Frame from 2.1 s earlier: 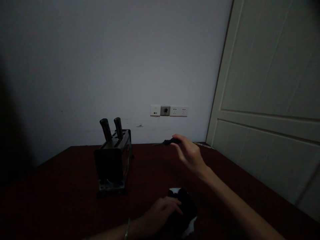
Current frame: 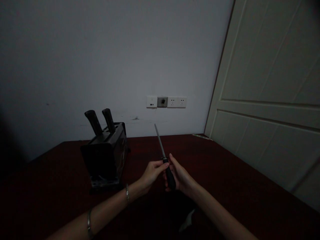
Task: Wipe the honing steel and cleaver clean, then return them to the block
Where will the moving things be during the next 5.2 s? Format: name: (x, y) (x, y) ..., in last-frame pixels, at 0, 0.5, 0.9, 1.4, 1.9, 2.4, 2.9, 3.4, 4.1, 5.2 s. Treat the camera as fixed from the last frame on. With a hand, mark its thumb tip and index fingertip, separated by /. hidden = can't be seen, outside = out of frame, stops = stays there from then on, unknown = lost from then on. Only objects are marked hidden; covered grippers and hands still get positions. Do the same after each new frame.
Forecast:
honing steel with black handle: (164, 156) (167, 158) (176, 154) (174, 156) (175, 157) (173, 158) (174, 159) (173, 159) (178, 156) (174, 158)
black and white cloth: (181, 211) (181, 211) (181, 211) (185, 211) (167, 176) (167, 126) (173, 148) (167, 141) (179, 152) (176, 154)
left hand: (170, 164)/(170, 171) (172, 167)/(174, 171) (170, 170)/(176, 175) outside/(189, 210) (162, 170)/(165, 171) (163, 126)/(165, 123) (172, 144)/(174, 145) (168, 134)/(167, 138) (178, 148)/(179, 152) (179, 147)/(173, 151)
right hand: (169, 156)/(163, 171) (169, 159)/(170, 177) (178, 155)/(179, 171) (177, 157)/(178, 173) (178, 157)/(178, 172) (175, 159)/(176, 174) (177, 158)/(178, 173) (176, 159)/(176, 173) (180, 156)/(182, 168) (176, 157)/(178, 171)

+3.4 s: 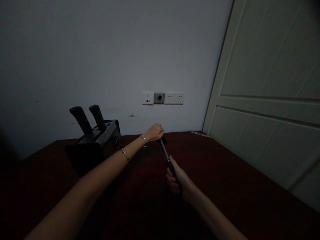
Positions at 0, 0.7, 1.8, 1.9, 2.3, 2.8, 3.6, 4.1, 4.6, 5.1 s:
black and white cloth: (162, 139) (174, 151) (171, 153) (171, 153) (167, 147) (164, 138) (163, 129) (154, 135) (147, 140) (150, 143)
left hand: (163, 132)/(162, 136) (173, 146)/(175, 150) (174, 145)/(168, 150) (174, 144)/(168, 149) (170, 136)/(165, 141) (167, 128)/(162, 133) (163, 118)/(159, 123) unknown
right hand: (171, 158)/(170, 173) (175, 155)/(176, 168) (171, 156)/(172, 171) (172, 156)/(172, 171) (172, 156)/(172, 173) (172, 156)/(171, 172) (171, 158)/(170, 174) (167, 158)/(166, 173) (160, 164)/(166, 173) (164, 162)/(158, 171)

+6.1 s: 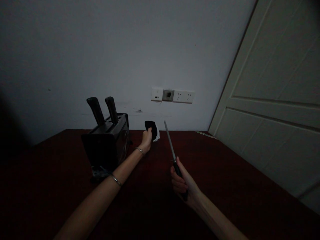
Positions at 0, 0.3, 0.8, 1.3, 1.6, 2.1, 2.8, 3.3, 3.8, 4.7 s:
black and white cloth: (152, 130) (166, 123) (166, 139) (164, 139) (169, 145) (173, 158) (173, 155) (168, 134) (167, 111) (164, 148)
left hand: (151, 127)/(155, 130) (163, 129)/(164, 123) (170, 127)/(167, 131) (169, 126)/(164, 131) (175, 131)/(170, 137) (181, 145)/(174, 152) (182, 143)/(174, 150) (174, 123)/(168, 129) (162, 103)/(165, 110) (169, 146)/(168, 145)
right hand: (177, 159)/(171, 172) (174, 159)/(170, 174) (175, 159)/(171, 174) (176, 158)/(171, 174) (178, 156)/(173, 172) (177, 160)/(173, 172) (177, 157)/(175, 171) (178, 157)/(176, 173) (181, 159)/(176, 176) (179, 164)/(176, 181)

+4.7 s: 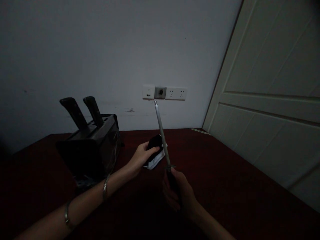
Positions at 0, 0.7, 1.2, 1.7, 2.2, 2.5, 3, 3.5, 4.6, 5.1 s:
honing steel with black handle: (167, 157) (165, 148) (165, 152) (167, 152) (166, 152) (163, 155) (168, 160) (167, 152) (165, 156) (166, 155)
black and white cloth: (155, 151) (160, 165) (168, 168) (160, 164) (167, 171) (160, 169) (150, 155) (165, 169) (160, 170) (161, 169)
left hand: (160, 148)/(160, 147) (162, 167)/(165, 164) (164, 174)/(170, 166) (160, 168)/(165, 165) (160, 177)/(170, 168) (156, 170)/(162, 165) (149, 159)/(151, 153) (165, 177)/(170, 162) (162, 173)/(166, 167) (162, 172)/(166, 166)
right hand: (171, 168)/(167, 187) (166, 169)/(167, 182) (167, 173)/(167, 181) (165, 174)/(167, 184) (160, 179)/(166, 186) (160, 183)/(165, 194) (160, 179)/(166, 190) (163, 176)/(166, 186) (159, 179)/(162, 184) (161, 179)/(164, 184)

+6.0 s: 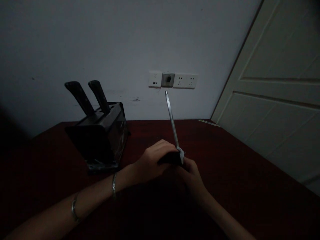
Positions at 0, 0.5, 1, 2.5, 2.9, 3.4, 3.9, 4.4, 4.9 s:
black and white cloth: (172, 157) (161, 143) (170, 158) (168, 158) (167, 156) (162, 149) (168, 156) (163, 152) (166, 154)
left hand: (172, 159)/(181, 155) (157, 146)/(171, 144) (167, 157)/(178, 156) (164, 154)/(178, 154) (163, 156)/(177, 155) (159, 149)/(170, 148) (163, 156)/(178, 155) (162, 152)/(172, 151) (171, 156)/(177, 152)
right hand: (172, 166)/(174, 168) (169, 168)/(174, 171) (171, 166)/(174, 170) (172, 160)/(170, 160) (176, 161)/(175, 167) (181, 157)/(180, 164) (176, 159)/(176, 161) (180, 156)/(178, 161) (181, 157)/(178, 163)

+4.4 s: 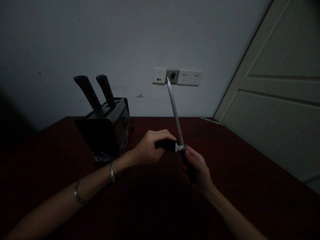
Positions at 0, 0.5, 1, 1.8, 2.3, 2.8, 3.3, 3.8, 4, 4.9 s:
black and white cloth: (168, 145) (171, 147) (167, 149) (175, 151) (169, 147) (174, 149) (167, 144) (174, 149) (173, 148) (167, 143)
left hand: (167, 146)/(177, 145) (176, 149)/(181, 146) (175, 155)/(179, 152) (178, 152)/(183, 147) (172, 149)/(178, 146) (173, 150)/(182, 147) (165, 145)/(174, 141) (172, 148)/(182, 148) (169, 149)/(180, 147) (168, 144)/(176, 139)

